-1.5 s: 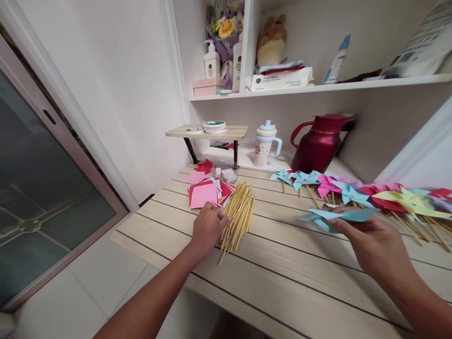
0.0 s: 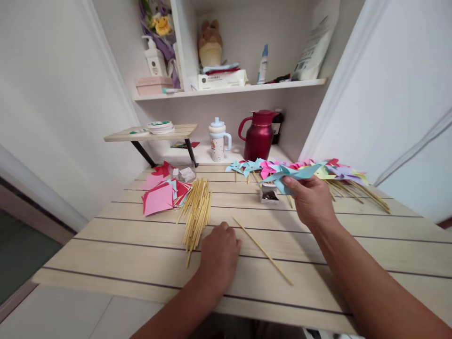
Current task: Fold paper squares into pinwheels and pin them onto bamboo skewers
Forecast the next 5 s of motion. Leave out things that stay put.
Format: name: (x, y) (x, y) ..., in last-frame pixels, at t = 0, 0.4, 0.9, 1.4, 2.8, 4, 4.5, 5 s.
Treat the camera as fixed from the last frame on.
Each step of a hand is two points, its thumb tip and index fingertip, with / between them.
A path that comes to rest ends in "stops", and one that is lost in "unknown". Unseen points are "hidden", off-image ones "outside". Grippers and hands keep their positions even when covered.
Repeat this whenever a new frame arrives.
light blue paper pinwheel: (291, 174) (289, 176) (303, 170) (299, 171) (295, 173) (274, 177) (278, 174) (278, 174)
single bamboo skewer: (263, 251) (263, 251) (263, 251) (279, 252) (228, 225) (237, 214) (236, 225) (235, 224)
left hand: (236, 241)/(234, 247) (201, 228)/(203, 230) (281, 247)/(284, 237) (267, 243)/(267, 246) (238, 225)/(237, 219) (238, 214)/(242, 216) (246, 223)/(246, 212) (240, 221)/(242, 225)
right hand: (283, 178)/(287, 176) (284, 178)/(288, 174) (294, 172)/(299, 171) (292, 174)/(296, 171) (288, 176)/(293, 174) (272, 182)/(273, 185) (278, 179)/(279, 181) (278, 179)/(280, 183)

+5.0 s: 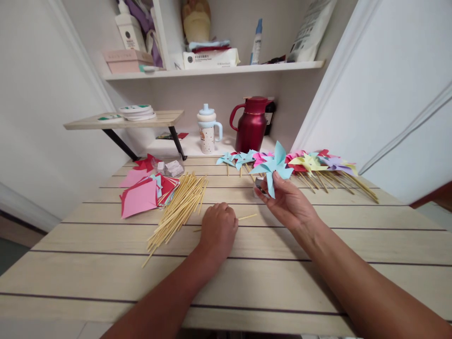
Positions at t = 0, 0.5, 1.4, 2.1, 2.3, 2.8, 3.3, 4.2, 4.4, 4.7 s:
light blue paper pinwheel: (274, 167) (264, 172) (286, 161) (278, 166) (278, 166) (280, 168) (279, 168) (273, 189) (255, 215) (256, 212)
single bamboo skewer: (226, 222) (227, 215) (232, 204) (221, 204) (220, 205) (215, 205) (213, 205) (213, 203) (218, 201) (223, 199)
left hand: (232, 218)/(234, 223) (233, 212)/(235, 215) (237, 199)/(244, 205) (225, 191)/(231, 192) (225, 189)/(230, 190) (222, 191)/(224, 193) (221, 192)/(222, 193) (221, 193)/(222, 193) (227, 196)/(229, 197) (229, 198)/(232, 196)
right hand: (273, 172)/(275, 176) (262, 178)/(262, 182) (283, 167)/(280, 172) (277, 173)/(274, 179) (277, 173)/(275, 179) (277, 174)/(275, 177) (276, 175)/(274, 177) (266, 194)/(264, 190) (253, 216)/(249, 215) (260, 207)/(248, 204)

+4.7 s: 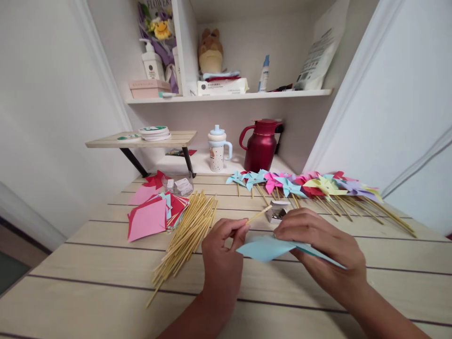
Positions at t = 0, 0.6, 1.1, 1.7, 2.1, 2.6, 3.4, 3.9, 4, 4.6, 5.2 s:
light blue paper pinwheel: (284, 249) (286, 246) (287, 244) (289, 241) (290, 242) (290, 242) (291, 242) (290, 239) (293, 241) stops
single bamboo skewer: (241, 227) (253, 231) stops
left hand: (248, 226)/(252, 224) (252, 235)/(263, 230) (245, 238)/(262, 230) stops
right hand: (287, 242)/(275, 239) (293, 236)/(280, 235) (291, 234)/(282, 233) (289, 234)/(283, 232) (290, 235)/(281, 232) (289, 236)/(282, 235) (290, 234)/(282, 231) (289, 232)/(282, 232) (289, 232)/(282, 232) (291, 236)/(282, 235) (292, 236)/(284, 234)

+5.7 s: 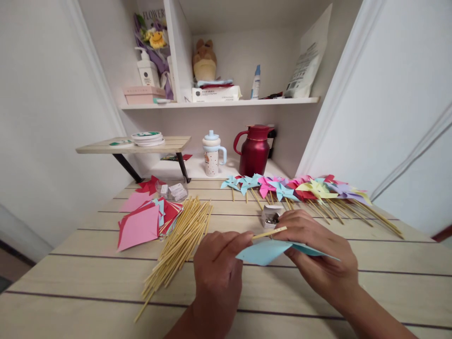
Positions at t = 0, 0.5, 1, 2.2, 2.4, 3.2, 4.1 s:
left hand: (235, 246)/(254, 238) (246, 249)/(256, 242) (233, 244)/(250, 237) (236, 246)/(252, 238) stops

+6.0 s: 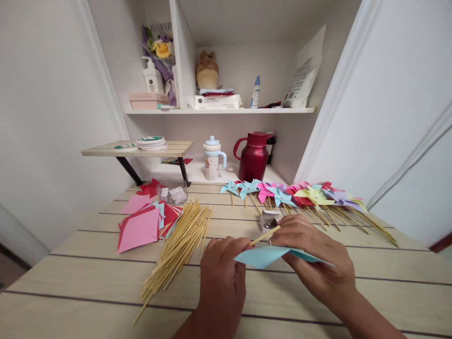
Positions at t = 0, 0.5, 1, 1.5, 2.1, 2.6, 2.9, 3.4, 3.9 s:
left hand: (243, 251)/(255, 249) (242, 254)/(254, 248) (243, 243)/(250, 261) (246, 243)/(254, 261) (241, 243)/(247, 245) (242, 243)/(247, 245) (244, 244)/(250, 245) stops

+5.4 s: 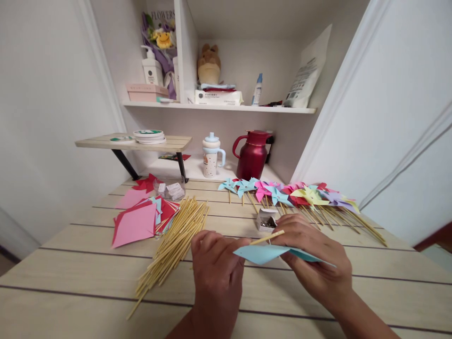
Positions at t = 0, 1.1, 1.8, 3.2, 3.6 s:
light blue paper pinwheel: (282, 253) (288, 258) (289, 259) (276, 248) (273, 254)
single bamboo skewer: (243, 247) (244, 250) (245, 252) (228, 231) (220, 231)
left hand: (239, 245)/(257, 246) (242, 253)/(253, 243) (240, 259)/(252, 256) (228, 231)/(238, 225) (226, 220)/(229, 227)
right hand: (278, 246)/(272, 245) (281, 250)/(275, 250) (276, 253)/(276, 255) (283, 245)/(274, 243) (280, 249)/(270, 245)

